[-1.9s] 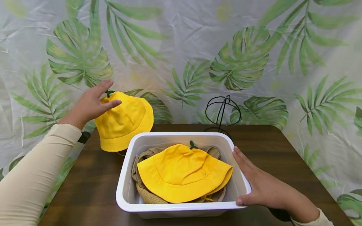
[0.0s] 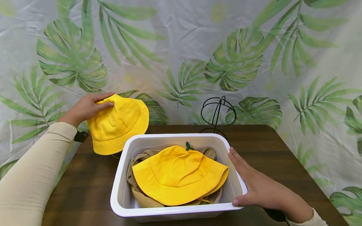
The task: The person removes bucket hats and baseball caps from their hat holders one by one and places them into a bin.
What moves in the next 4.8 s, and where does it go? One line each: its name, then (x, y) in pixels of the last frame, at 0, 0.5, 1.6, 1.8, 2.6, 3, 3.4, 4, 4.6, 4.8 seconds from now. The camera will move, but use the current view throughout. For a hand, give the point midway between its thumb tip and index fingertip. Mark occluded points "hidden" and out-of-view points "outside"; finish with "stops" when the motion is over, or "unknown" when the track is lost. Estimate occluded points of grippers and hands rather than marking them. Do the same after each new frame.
yellow bucket hat with green sprout: (118, 124) (118, 123) (118, 120) (117, 118) (117, 103) (121, 103) (121, 100) (107, 80) (130, 90) (145, 110)
left hand: (118, 99) (118, 97) (116, 92) (115, 89) (114, 71) (130, 71) (132, 65) (103, 38) (128, 47) (152, 66)

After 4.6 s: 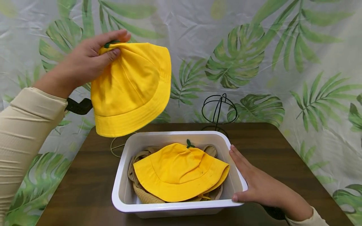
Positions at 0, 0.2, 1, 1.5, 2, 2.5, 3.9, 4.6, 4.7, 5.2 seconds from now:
yellow bucket hat with green sprout: (130, 88) (145, 107) (176, 160) (174, 173) (175, 171) (180, 173) (183, 165) (184, 171) stops
left hand: (128, 44) (151, 64) (189, 118) (188, 133) (188, 135) (191, 135) (180, 170) unknown

